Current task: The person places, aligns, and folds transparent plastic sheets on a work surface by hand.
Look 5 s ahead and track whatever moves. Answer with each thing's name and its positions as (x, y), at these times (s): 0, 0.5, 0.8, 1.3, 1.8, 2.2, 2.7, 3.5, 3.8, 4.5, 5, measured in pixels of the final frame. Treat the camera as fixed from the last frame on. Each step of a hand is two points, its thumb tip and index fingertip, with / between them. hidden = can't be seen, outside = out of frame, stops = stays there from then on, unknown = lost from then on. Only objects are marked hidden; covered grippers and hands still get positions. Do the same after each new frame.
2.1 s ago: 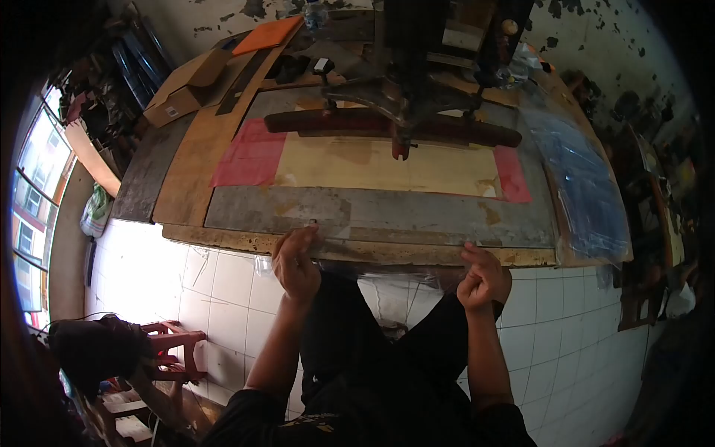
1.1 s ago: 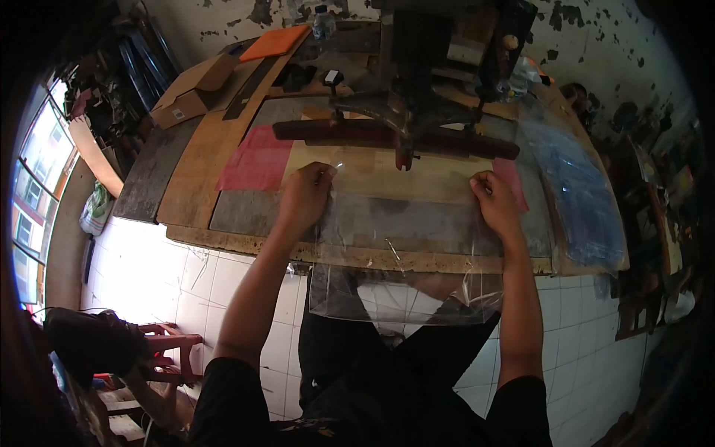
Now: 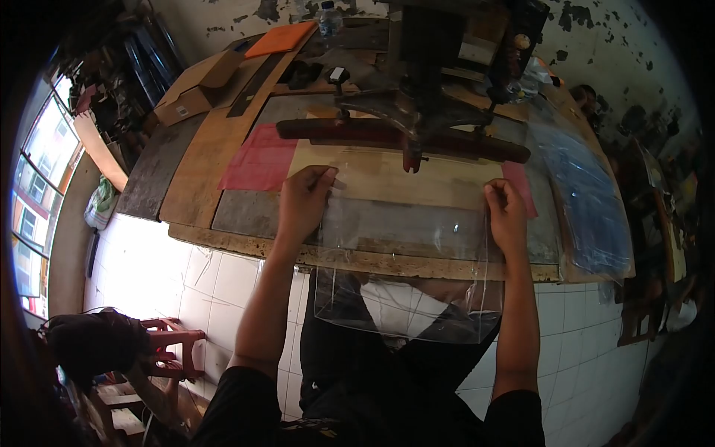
transparent plastic sheet: (409, 257) (409, 257) (408, 256) (409, 255) (412, 256) (412, 230) (414, 230) (408, 229) stops
left hand: (332, 170)/(331, 173) (332, 170)/(336, 172) (332, 174)/(334, 168) (336, 180)/(341, 174) (340, 189)/(343, 177) (340, 166)/(341, 157) stops
right hand: (487, 186)/(489, 188) (488, 186)/(490, 188) (484, 190)/(488, 188) (480, 195)/(482, 190) (487, 203)/(480, 193) (480, 179)/(475, 171) (482, 179)/(478, 172) (480, 177)/(477, 170) (481, 177)/(476, 169) (481, 177)/(478, 169) (485, 184)/(481, 176)

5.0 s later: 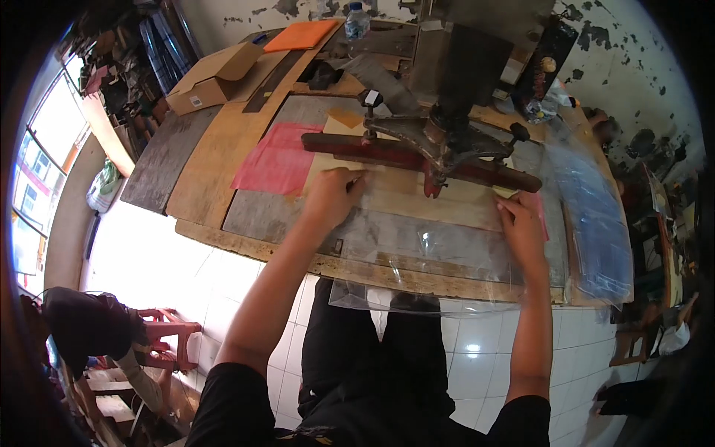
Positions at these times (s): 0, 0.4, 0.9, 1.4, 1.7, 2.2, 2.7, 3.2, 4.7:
transparent plastic sheet: (427, 242) (431, 244) (427, 243) (425, 241) (426, 240) (428, 243) (427, 243) (430, 245) (445, 303)
left hand: (366, 178)/(365, 168) (356, 227)/(358, 210) (347, 222)/(345, 211) (350, 227)/(348, 213) (349, 228)/(350, 213) (350, 226)/(349, 210) (350, 226)/(350, 211) (350, 226)/(348, 212) (364, 244)/(351, 208)
right hand: (503, 207)/(499, 198) (520, 236)/(518, 227) (523, 233)/(517, 227) (525, 232)/(517, 226) (525, 232)/(518, 228) (526, 232)/(518, 227) (525, 232)/(518, 227) (526, 232)/(518, 228) (555, 272)/(552, 267)

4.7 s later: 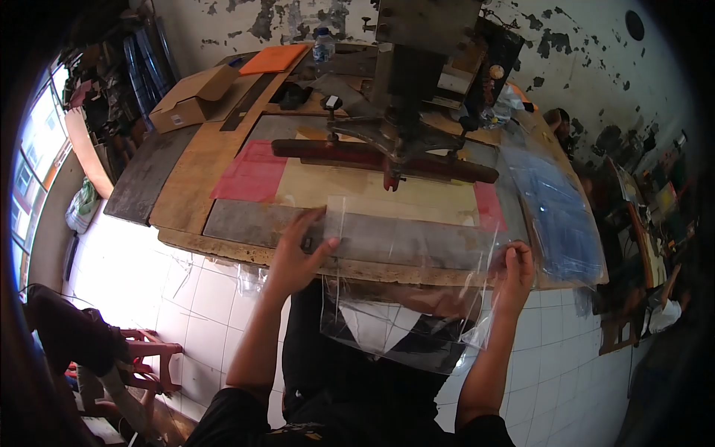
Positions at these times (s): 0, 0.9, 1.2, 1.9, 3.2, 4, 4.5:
transparent plastic sheet: (408, 285) (377, 270) (375, 275) (379, 277) (380, 284) (376, 310) (393, 307)
left hand: (330, 237)/(317, 206) (300, 219)/(302, 202) (302, 223)/(301, 203) (286, 257)/(295, 254) (305, 243)/(311, 219) (287, 323)/(317, 278) (359, 301)/(354, 285)
right hand: (511, 249)/(508, 246) (472, 226)/(471, 216) (464, 241)/(456, 218) (476, 263)/(468, 253) (470, 242)/(472, 232) (439, 264)/(448, 239) (411, 275)/(418, 249)

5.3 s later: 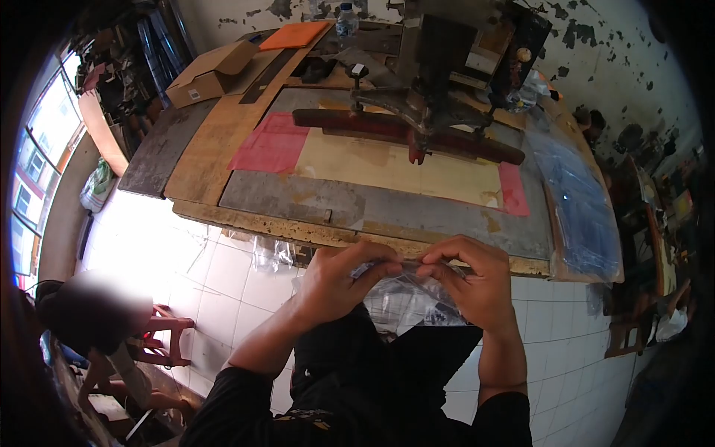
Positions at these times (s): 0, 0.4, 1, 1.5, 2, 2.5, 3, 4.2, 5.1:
transparent plastic sheet: (407, 291) (404, 289) (399, 286) (393, 284) (376, 283) (381, 284) (410, 280) (403, 291) (397, 291)
left hand: (390, 269)/(389, 258) (386, 275)/(383, 263) (383, 279)/(376, 262) (369, 255)/(362, 247) (292, 229)/(281, 222) (304, 241)/(291, 212) (394, 298)/(405, 245) (406, 288)/(408, 255) (396, 274)/(398, 249)
right hand: (423, 271)/(428, 257) (421, 270)/(428, 259) (414, 278)/(425, 248) (416, 285)/(426, 248) (447, 295)/(452, 254) (458, 279)/(467, 239) (409, 301)/(428, 263) (416, 284)/(425, 277) (423, 270)/(432, 256)

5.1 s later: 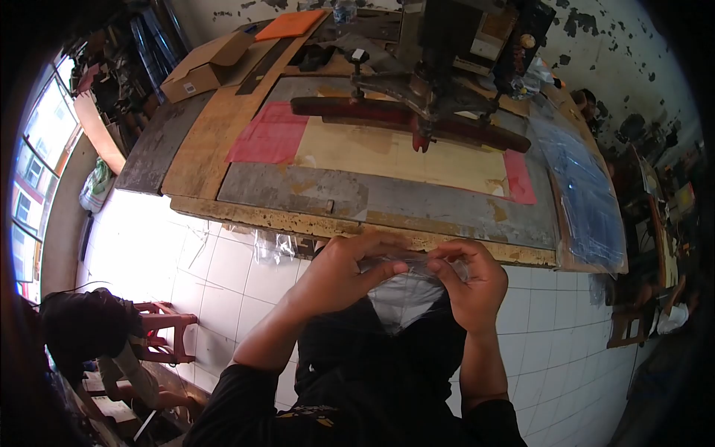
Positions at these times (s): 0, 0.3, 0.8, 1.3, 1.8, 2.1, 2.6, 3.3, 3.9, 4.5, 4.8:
transparent plastic sheet: (404, 285) (405, 285) (385, 276) (394, 276) (400, 274) (403, 273) (402, 271) (429, 248) (432, 260) (422, 257) (266, 269)
left hand: (403, 267)/(404, 241) (403, 258)/(405, 247) (339, 241)/(339, 218) (323, 237)/(319, 229) (310, 244)/(304, 233) (315, 239)/(310, 229) (319, 234)/(318, 220) (349, 233)/(346, 210) (378, 206)/(386, 200) (374, 236)/(374, 216) (186, 271)/(188, 262)
right hand: (431, 263)/(440, 248) (425, 268)/(435, 243) (438, 303)/(447, 246) (475, 292)/(474, 234) (484, 264)/(487, 251) (495, 247)/(494, 232) (490, 241)/(496, 218) (516, 231)/(521, 215) (524, 242)/(533, 231) (524, 238)/(534, 227) (495, 239)/(496, 229)

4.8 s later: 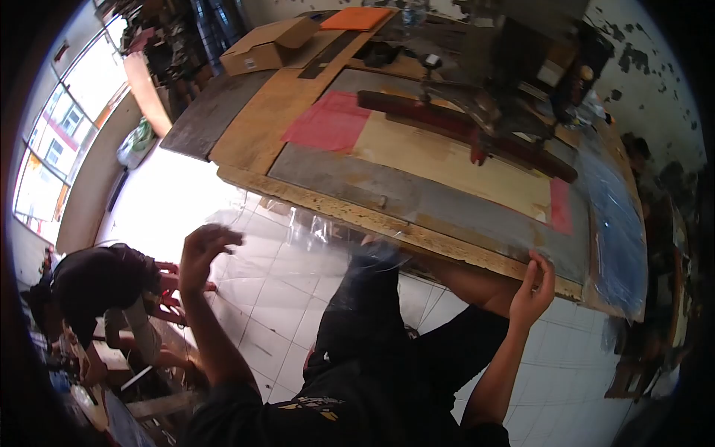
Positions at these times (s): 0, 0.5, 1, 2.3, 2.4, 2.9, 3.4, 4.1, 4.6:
transparent plastic sheet: (307, 251) (250, 213) hidden hidden hidden hidden hidden hidden hidden
transparent plastic sheet: hidden hidden hidden (683, 239) (680, 252) (635, 293) (644, 303) (582, 255) (510, 272)
left hand: (225, 238)/(228, 230) (247, 226)/(240, 219) (353, 270)/(344, 253) (420, 216)/(408, 168) (485, 258)/(497, 192) (550, 260)/(561, 214) (528, 293)/(523, 284) (473, 200)/(465, 222) (382, 201)/(372, 220)
right hand: (532, 262)/(533, 253) (512, 267)/(514, 254) (508, 275)/(515, 257) unknown

